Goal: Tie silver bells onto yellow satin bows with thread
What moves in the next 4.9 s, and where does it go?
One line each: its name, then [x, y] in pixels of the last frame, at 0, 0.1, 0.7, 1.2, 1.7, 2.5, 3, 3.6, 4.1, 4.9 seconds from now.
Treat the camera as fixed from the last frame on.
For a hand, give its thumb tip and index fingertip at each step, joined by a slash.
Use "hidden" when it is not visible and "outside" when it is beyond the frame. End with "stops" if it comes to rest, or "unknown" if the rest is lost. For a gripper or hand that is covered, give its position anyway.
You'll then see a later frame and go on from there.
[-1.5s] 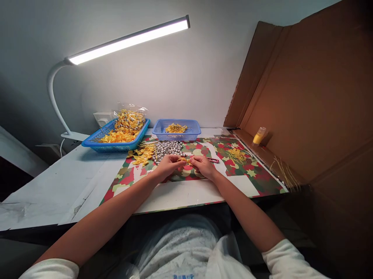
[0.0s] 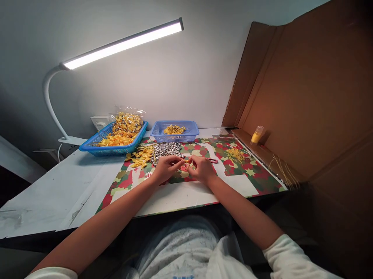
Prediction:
red thread snips: [211, 160] [211, 160] [211, 160] [211, 160] [211, 160] [211, 160] [211, 160] [211, 160] [211, 160] [197, 152]
right hand: [187, 165]/[190, 166] [187, 165]/[189, 166] [188, 160]/[190, 166] [188, 160]/[190, 166] [187, 160]/[190, 166] [185, 162]/[186, 168] [185, 164]/[187, 169] [186, 162]/[189, 167] [188, 160]/[188, 165] [200, 154]/[200, 156]

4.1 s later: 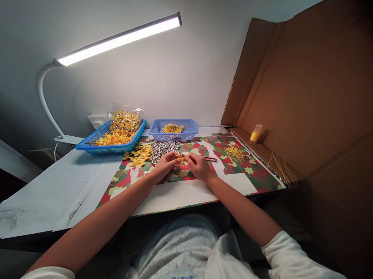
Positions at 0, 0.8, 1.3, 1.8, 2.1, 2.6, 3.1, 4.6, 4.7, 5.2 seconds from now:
red thread snips: [210, 159] [196, 150] [189, 156] [189, 156] [189, 156] [192, 157] [192, 154] [215, 158] stops
yellow satin bow with bell: [182, 159] [183, 156] [182, 157] [182, 157] [182, 157] [185, 158] [187, 160] [189, 131] stops
left hand: [182, 161]/[181, 159] [182, 160]/[181, 160] [183, 159]/[181, 159] [182, 160]/[182, 160] [183, 161]/[181, 160] [185, 162]/[179, 162] [187, 164]/[184, 165] [163, 151]/[163, 153] [160, 151]/[161, 153] [170, 155]/[171, 155]
right hand: [187, 158]/[186, 163] [199, 153]/[199, 155] [191, 157]/[191, 161] [191, 157]/[191, 162] [191, 156]/[192, 162] [184, 162]/[188, 158] [186, 159]/[187, 161] [193, 160]/[192, 161] [186, 165]/[186, 164] [180, 159]/[182, 162]

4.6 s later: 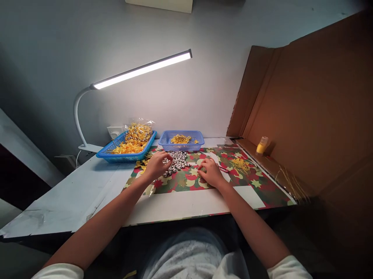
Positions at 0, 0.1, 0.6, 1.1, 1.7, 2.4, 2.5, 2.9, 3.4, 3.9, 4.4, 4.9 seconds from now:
left hand: [171, 160]/[172, 162] [169, 161]/[169, 163] [178, 165]/[178, 164] [190, 158]/[184, 165] [186, 159]/[182, 165] [191, 165]/[189, 169] [191, 166]/[189, 170] [181, 155]/[181, 158] [174, 121]/[175, 124] [174, 119]/[175, 121] [148, 123]/[149, 123] [164, 140]/[164, 141]
right hand: [199, 170]/[199, 171] [193, 175]/[193, 174] [187, 168]/[189, 172] [193, 153]/[191, 154] [189, 160]/[189, 162] [190, 162]/[190, 166] [189, 162]/[190, 167] [190, 161]/[187, 159] [179, 170]/[176, 163] [175, 169]/[171, 169] [179, 169]/[181, 173] [190, 174]/[193, 177]

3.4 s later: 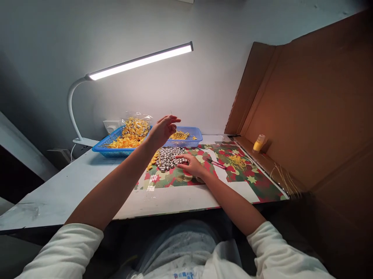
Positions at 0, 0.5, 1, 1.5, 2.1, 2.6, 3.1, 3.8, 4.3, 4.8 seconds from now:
left hand: [173, 116]/[174, 119] [173, 114]/[175, 116] [147, 117]/[147, 117] [162, 135]/[163, 136] [175, 151]/[174, 152] [182, 159]/[181, 161] [183, 159]/[180, 162] [180, 158]/[180, 161] [179, 159]/[177, 166] [180, 160]/[178, 166]
right hand: [177, 165]/[174, 158] [173, 164]/[169, 164] [178, 164]/[179, 168] [187, 169]/[190, 173] [191, 161]/[191, 163] [183, 158]/[184, 160] [182, 161]/[183, 161] [181, 161]/[184, 162] [183, 162]/[185, 165] [183, 163]/[186, 166]

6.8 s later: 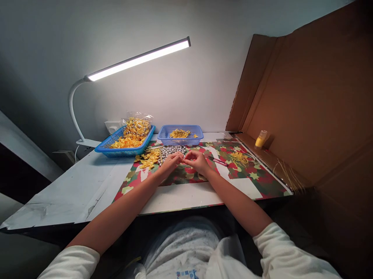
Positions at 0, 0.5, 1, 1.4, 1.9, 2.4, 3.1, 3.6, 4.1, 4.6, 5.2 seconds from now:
left hand: [182, 158]/[181, 162] [182, 158]/[181, 164] [182, 158]/[179, 163] [182, 158]/[180, 163] [182, 155]/[182, 155] [180, 156]/[180, 153] [182, 156]/[181, 153] [180, 155]/[180, 153] [177, 155]/[176, 152] [176, 155]/[176, 152] [187, 159]/[188, 160]
right hand: [182, 161]/[186, 161] [182, 161]/[185, 159] [182, 162]/[182, 160] [182, 161]/[183, 160] [186, 156]/[188, 155] [190, 156]/[191, 157] [182, 158]/[183, 161] [181, 161]/[183, 162] [185, 160]/[184, 162] stops

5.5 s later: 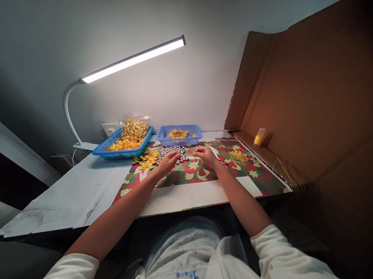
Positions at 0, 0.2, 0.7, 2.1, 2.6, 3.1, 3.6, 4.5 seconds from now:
left hand: [182, 155]/[179, 161] [181, 154]/[176, 160] [181, 154]/[177, 160] [189, 161]/[188, 163] [182, 159]/[182, 161] [182, 158]/[182, 161] [181, 159]/[179, 163] [180, 159]/[179, 160]
right hand: [193, 154]/[193, 157] [197, 151]/[197, 153] [183, 158]/[185, 161] [187, 156]/[186, 159] [184, 158]/[184, 159] stops

